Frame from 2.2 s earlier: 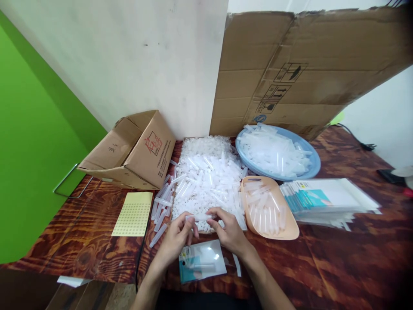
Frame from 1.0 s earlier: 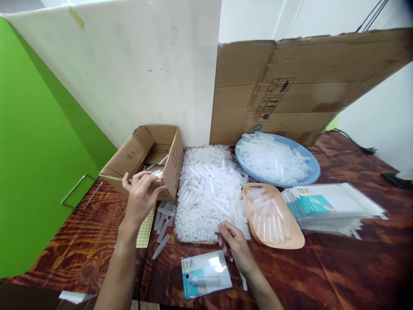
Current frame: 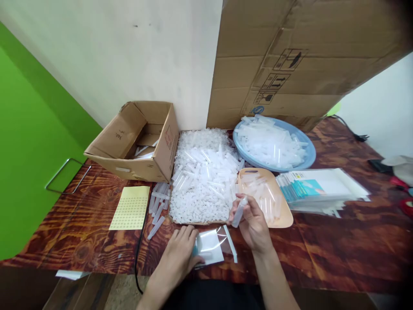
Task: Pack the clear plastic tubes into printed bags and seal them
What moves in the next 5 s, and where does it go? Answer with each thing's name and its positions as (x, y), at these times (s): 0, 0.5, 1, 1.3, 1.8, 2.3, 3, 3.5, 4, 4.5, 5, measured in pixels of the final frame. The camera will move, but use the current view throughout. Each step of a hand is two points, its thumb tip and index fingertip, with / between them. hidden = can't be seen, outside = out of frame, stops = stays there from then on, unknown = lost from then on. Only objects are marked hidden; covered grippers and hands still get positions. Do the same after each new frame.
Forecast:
printed teal and white bag: (208, 248) (200, 246) (204, 241) (204, 238) (209, 222) (215, 257) (220, 245) (228, 243) (218, 207) (204, 210) (207, 230)
clear plastic tube: (239, 213) (229, 223) (208, 235) hidden hidden hidden hidden hidden hidden hidden hidden
left hand: (201, 257)/(201, 238) (199, 261)/(193, 240) (208, 256)/(200, 236) (204, 241)/(201, 232) (215, 240)/(221, 218) (209, 213)/(214, 212) (203, 204)/(203, 211) (135, 132)/(133, 133) (219, 220)/(214, 196) (197, 209)/(199, 199) (190, 226)/(194, 226)
right hand: (243, 204)/(236, 197) (232, 222)/(230, 217) (215, 228)/(208, 230) (231, 215)/(215, 223) (220, 214)/(217, 215) (214, 220)/(207, 218) (214, 218)/(203, 216) (227, 208)/(218, 204) (222, 201)/(216, 196) (219, 204)/(216, 204) (222, 230)/(219, 229)

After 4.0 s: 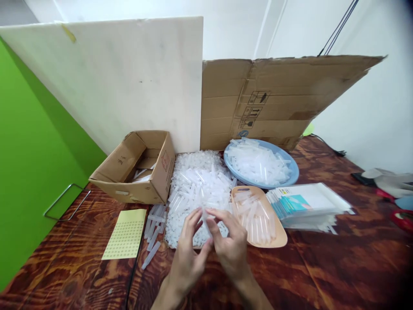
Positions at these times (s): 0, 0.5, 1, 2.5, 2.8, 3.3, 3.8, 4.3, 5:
printed teal and white bag: (206, 224) (195, 228) (199, 250) (204, 235) (203, 237) (202, 238) (201, 240) stops
left hand: (210, 238)/(204, 213) (189, 228)/(192, 218) (183, 246)/(187, 246) (194, 255)/(194, 259) (195, 258)/(195, 262) (196, 262)/(197, 269) (195, 263)/(197, 269) (196, 260)/(197, 271) (196, 262)/(198, 273)
right hand: (210, 217)/(205, 213) (209, 221)/(207, 222) (213, 248)/(210, 249) (214, 240)/(214, 242) (229, 254)/(225, 250) (215, 257)/(218, 265) (215, 255)/(218, 264) (214, 253)/(218, 265) (220, 243)/(217, 261)

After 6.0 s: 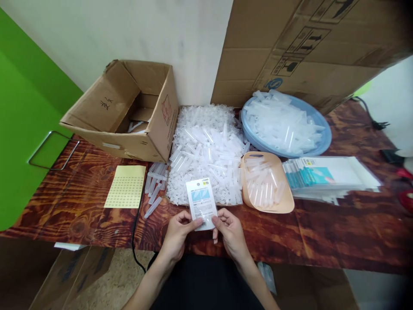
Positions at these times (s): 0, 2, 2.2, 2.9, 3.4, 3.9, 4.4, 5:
printed teal and white bag: hidden (343, 173) (343, 173) (343, 173) (336, 172) (189, 209) (194, 232) (188, 227)
clear plastic tube: hidden hidden hidden (323, 197) (313, 186) (236, 214) (218, 216) (196, 220)
left hand: (202, 218)/(195, 222) (207, 205)/(211, 215) (196, 201)/(200, 210) (198, 196)/(202, 204) (198, 194)/(201, 204) (189, 197)/(190, 205) (197, 217)/(197, 224) (191, 215)/(190, 221)

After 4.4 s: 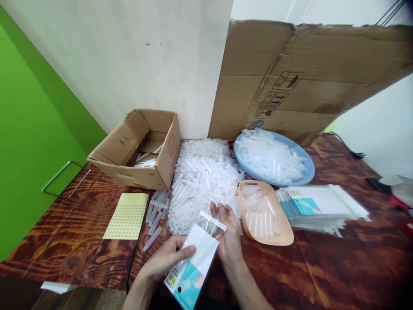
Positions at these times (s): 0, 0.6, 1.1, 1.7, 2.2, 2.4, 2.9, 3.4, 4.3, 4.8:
printed teal and white bag: (193, 265) (187, 259) (186, 259) (191, 254) (198, 264) (202, 271) stops
clear plastic tube: (217, 247) (195, 250) (191, 256) (191, 261) (200, 273) (204, 275) stops
clear plastic tube: hidden hidden hidden hidden hidden (222, 210) (220, 206) (207, 224) hidden hidden
left hand: (196, 248)/(197, 258) (190, 245)/(189, 254) (192, 243)/(193, 251) (196, 247)/(200, 243) (206, 263)/(206, 253) (211, 258)/(212, 241) (188, 220)/(191, 221) (190, 212)/(191, 212) (187, 190)/(190, 190) (188, 177)/(188, 172)
right hand: (221, 208)/(225, 208) (224, 221)/(201, 222) (211, 233)/(198, 237) (218, 225)/(211, 232) (223, 215)/(217, 217) (219, 207)/(218, 204) (222, 207)/(215, 203) (204, 224)/(200, 221) (209, 216)/(209, 220) (219, 217)/(217, 219)

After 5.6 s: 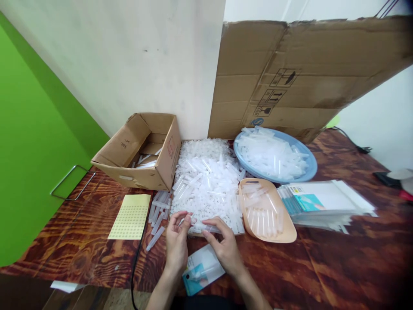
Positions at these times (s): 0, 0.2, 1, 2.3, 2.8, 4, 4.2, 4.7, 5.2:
printed teal and white bag: (204, 269) (204, 269) (204, 269) (204, 269) (204, 269) (203, 244) (203, 242) (200, 238) (209, 235)
clear plastic tube: (206, 272) (206, 272) (206, 272) (206, 272) (206, 272) (201, 250) (201, 248) (198, 245) hidden
clear plastic tube: (203, 227) (204, 229) (213, 236) (216, 245) (243, 234) (211, 240) (208, 239) (201, 237) hidden
left hand: (188, 216)/(184, 212) (190, 219)/(187, 215) (199, 230)/(203, 236) (201, 243)/(207, 257) (178, 245)/(180, 249) (191, 229)/(188, 234) (189, 228)/(187, 232) (186, 225)/(184, 229) (213, 284)/(221, 267)
right hand: (205, 229)/(202, 224) (207, 231)/(205, 226) (210, 234)/(208, 236) (213, 246)/(212, 241) (231, 232)/(232, 228) (223, 235)/(214, 235) (224, 233)/(218, 225) (222, 234)/(215, 234) (231, 219)/(222, 214)

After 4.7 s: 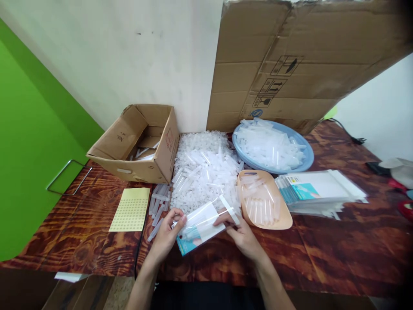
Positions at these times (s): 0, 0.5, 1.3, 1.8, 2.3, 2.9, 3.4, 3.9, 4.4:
printed teal and white bag: (200, 227) (209, 224) (214, 263) (213, 243) (217, 237) (195, 195) (204, 197) (209, 211) (208, 207)
left hand: (186, 215)/(183, 219) (213, 268)/(221, 252) (210, 212)/(215, 212) (205, 204)/(207, 209) unknown
right hand: (221, 222)/(214, 223) (230, 208)/(220, 203) (208, 216)/(209, 227) (205, 211)/(204, 222) (217, 200)/(210, 198) (215, 206)/(209, 189) (220, 207)/(218, 206) (219, 213)/(218, 213) (225, 211)/(220, 212)

